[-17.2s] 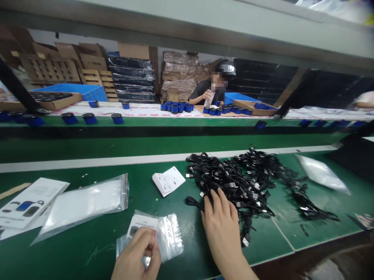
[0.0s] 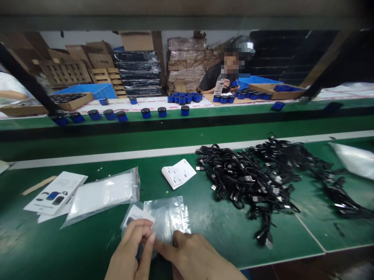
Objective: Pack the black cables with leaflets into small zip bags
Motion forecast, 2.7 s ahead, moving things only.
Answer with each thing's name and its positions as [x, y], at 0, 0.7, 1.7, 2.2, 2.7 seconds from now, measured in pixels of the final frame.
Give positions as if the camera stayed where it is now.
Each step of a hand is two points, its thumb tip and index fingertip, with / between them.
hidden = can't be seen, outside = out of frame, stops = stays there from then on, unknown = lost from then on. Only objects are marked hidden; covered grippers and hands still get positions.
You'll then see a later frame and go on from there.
small zip bag with leaflet: [137, 223] [153, 216] [162, 224] [159, 254] [162, 255]
coiled black cable: hidden [174, 239] [170, 224] [162, 251] [167, 251]
left hand: [154, 233]/[155, 237] [156, 226]/[159, 234] [162, 252]/[168, 266] [159, 251]/[161, 253] [172, 249]/[169, 244]
right hand: [178, 262]/[154, 240] [179, 243]/[172, 241] [168, 238]/[164, 216] [165, 245]/[161, 246] [168, 236]/[170, 238]

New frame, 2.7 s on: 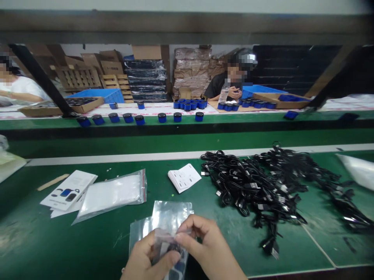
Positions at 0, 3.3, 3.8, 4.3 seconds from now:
small zip bag with leaflet: [170, 255] [145, 262] hidden hidden
coiled black cable: [174, 252] [164, 263] hidden hidden
stack of small clear zip bags: [161, 223] [161, 223] [161, 223] [163, 235]
right hand: [175, 237]/[177, 239] [170, 243]/[166, 241] [174, 252]/[169, 234] [177, 248]/[167, 254]

